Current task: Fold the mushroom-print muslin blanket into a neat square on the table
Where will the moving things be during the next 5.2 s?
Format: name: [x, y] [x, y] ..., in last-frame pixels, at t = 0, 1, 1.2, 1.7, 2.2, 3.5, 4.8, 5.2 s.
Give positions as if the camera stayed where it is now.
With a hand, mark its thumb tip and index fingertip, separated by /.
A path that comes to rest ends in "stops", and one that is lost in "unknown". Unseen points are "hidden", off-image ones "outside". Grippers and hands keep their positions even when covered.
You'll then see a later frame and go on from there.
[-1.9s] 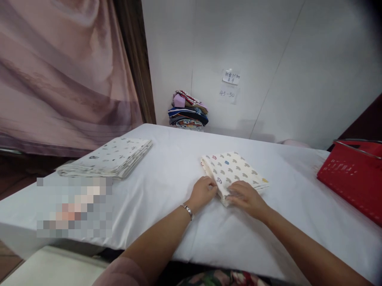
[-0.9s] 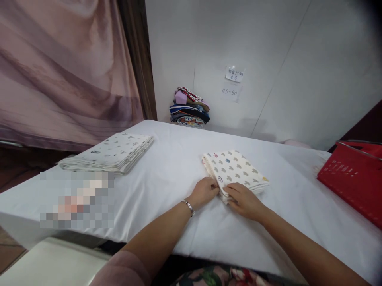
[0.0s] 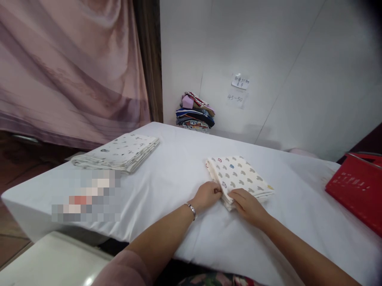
left hand: [219, 194]/[222, 196] [212, 172]/[211, 175] [215, 180]/[214, 183] [221, 185]/[215, 187] [222, 185]/[220, 189] [226, 186]/[223, 187] [219, 185]/[218, 188] [221, 178]/[218, 186]
right hand: [238, 201]/[227, 195] [238, 206]/[228, 194] [237, 205]/[230, 193] [239, 202]/[234, 193] [239, 201]/[234, 192] [236, 204]/[231, 192] [218, 174]/[213, 167] [211, 163]/[208, 157]

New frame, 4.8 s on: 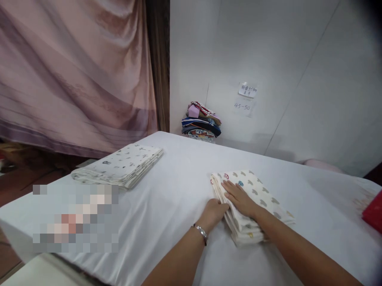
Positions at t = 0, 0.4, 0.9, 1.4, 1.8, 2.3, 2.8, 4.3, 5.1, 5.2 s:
folded mushroom-print muslin blanket: [249, 203] [250, 202] [249, 203] [249, 201] [247, 204] [238, 197] [236, 189] stops
left hand: [227, 207]/[226, 211] [230, 199]/[226, 209] [229, 207]/[225, 210] [224, 201]/[220, 201] [216, 173]/[206, 169] [209, 177]/[207, 172] [226, 192]/[228, 185] [255, 235]/[253, 228] [251, 227]/[248, 225] [250, 226]/[247, 226]
right hand: [226, 194]/[220, 184] [218, 180]/[215, 172] [219, 184]/[216, 177] [234, 260]/[227, 230] [290, 213]/[289, 203] [269, 196]/[271, 186] [241, 215]/[237, 195] [264, 203]/[273, 211] stops

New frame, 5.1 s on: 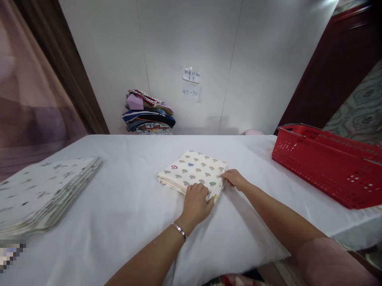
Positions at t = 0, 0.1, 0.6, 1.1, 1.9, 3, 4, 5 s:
folded mushroom-print muslin blanket: [193, 173] [193, 173] [194, 174] [196, 175] [196, 175] [204, 180] [204, 181] [202, 179]
left hand: [211, 197]/[209, 197] [211, 197]/[208, 198] [211, 198]/[211, 201] [217, 207]/[213, 203] [212, 200]/[213, 201] [175, 206]/[178, 199] [197, 165]/[190, 158] [197, 180]/[191, 171]
right hand: [220, 175]/[227, 177] [220, 174]/[226, 176] [220, 176]/[227, 178] [222, 175]/[225, 177] [199, 194]/[193, 183] [232, 202]/[220, 196] [208, 168]/[211, 160] [204, 182]/[205, 171]

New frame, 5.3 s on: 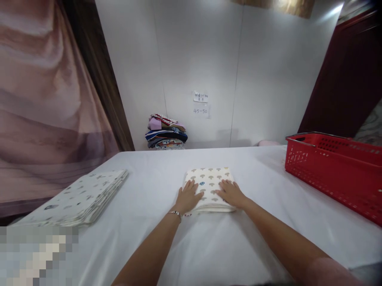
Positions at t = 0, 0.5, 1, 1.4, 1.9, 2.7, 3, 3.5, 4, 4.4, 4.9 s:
folded mushroom-print muslin blanket: [209, 188] [210, 189] [211, 189] [210, 187] [210, 187] [210, 188] [210, 188] [209, 188] [212, 191] [212, 190] [214, 196]
left hand: [203, 192]/[200, 184] [196, 205]/[197, 197] [196, 205]/[199, 202] [196, 205]/[199, 203] [196, 205]/[199, 203] [194, 207]/[201, 198] [200, 209]/[203, 200] [210, 214]/[209, 198] [200, 192]/[198, 185] [192, 188]/[187, 182] [195, 194]/[188, 186]
right hand: [216, 191]/[217, 185] [233, 203]/[227, 195] [240, 206]/[232, 200] [243, 198]/[233, 194] [241, 207]/[231, 198] [238, 210]/[228, 200] [235, 214]/[226, 202] [211, 197]/[209, 187] [217, 183]/[219, 175] [224, 181]/[224, 175] [220, 178]/[218, 169]

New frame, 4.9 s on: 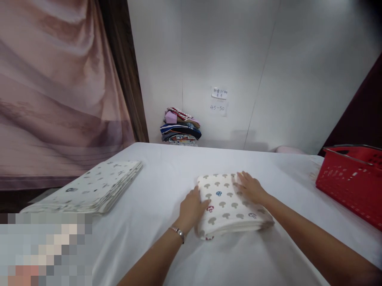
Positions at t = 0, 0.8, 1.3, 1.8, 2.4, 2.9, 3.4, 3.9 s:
folded mushroom-print muslin blanket: [230, 204] [227, 204] [229, 206] [230, 204] [214, 181] [214, 188] stops
left hand: [211, 200]/[202, 188] [214, 184]/[209, 177] [208, 184]/[209, 179] [210, 180]/[209, 177] [197, 198]/[208, 189] [207, 212]/[208, 201] [204, 209]/[209, 205] [202, 210]/[208, 207]
right hand: [237, 185]/[236, 174] [228, 181]/[226, 175] [232, 185]/[227, 177] [238, 179]/[233, 171] [240, 196]/[229, 191] [243, 208]/[234, 199] [247, 208]/[236, 203] [248, 212]/[237, 209]

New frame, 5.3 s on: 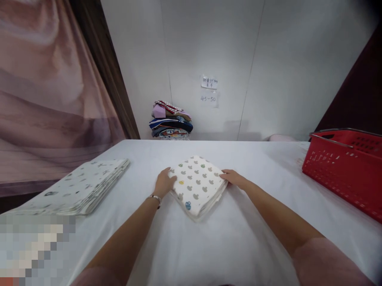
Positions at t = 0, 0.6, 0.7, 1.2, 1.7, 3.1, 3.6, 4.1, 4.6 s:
left hand: [174, 176]/[170, 167] [187, 204]/[185, 197] [187, 213]/[187, 205] [186, 212]/[186, 215] [185, 210]/[184, 216] [178, 214]/[185, 209] [183, 214]/[185, 210] [188, 211]/[189, 213] [189, 211]/[189, 213]
right hand: [220, 176]/[218, 175] [230, 197]/[227, 190] [229, 197]/[225, 190] [232, 192]/[225, 187] [231, 192]/[225, 187] [229, 193]/[221, 188] [229, 192]/[225, 186] [231, 191]/[228, 180] [225, 193]/[226, 193]

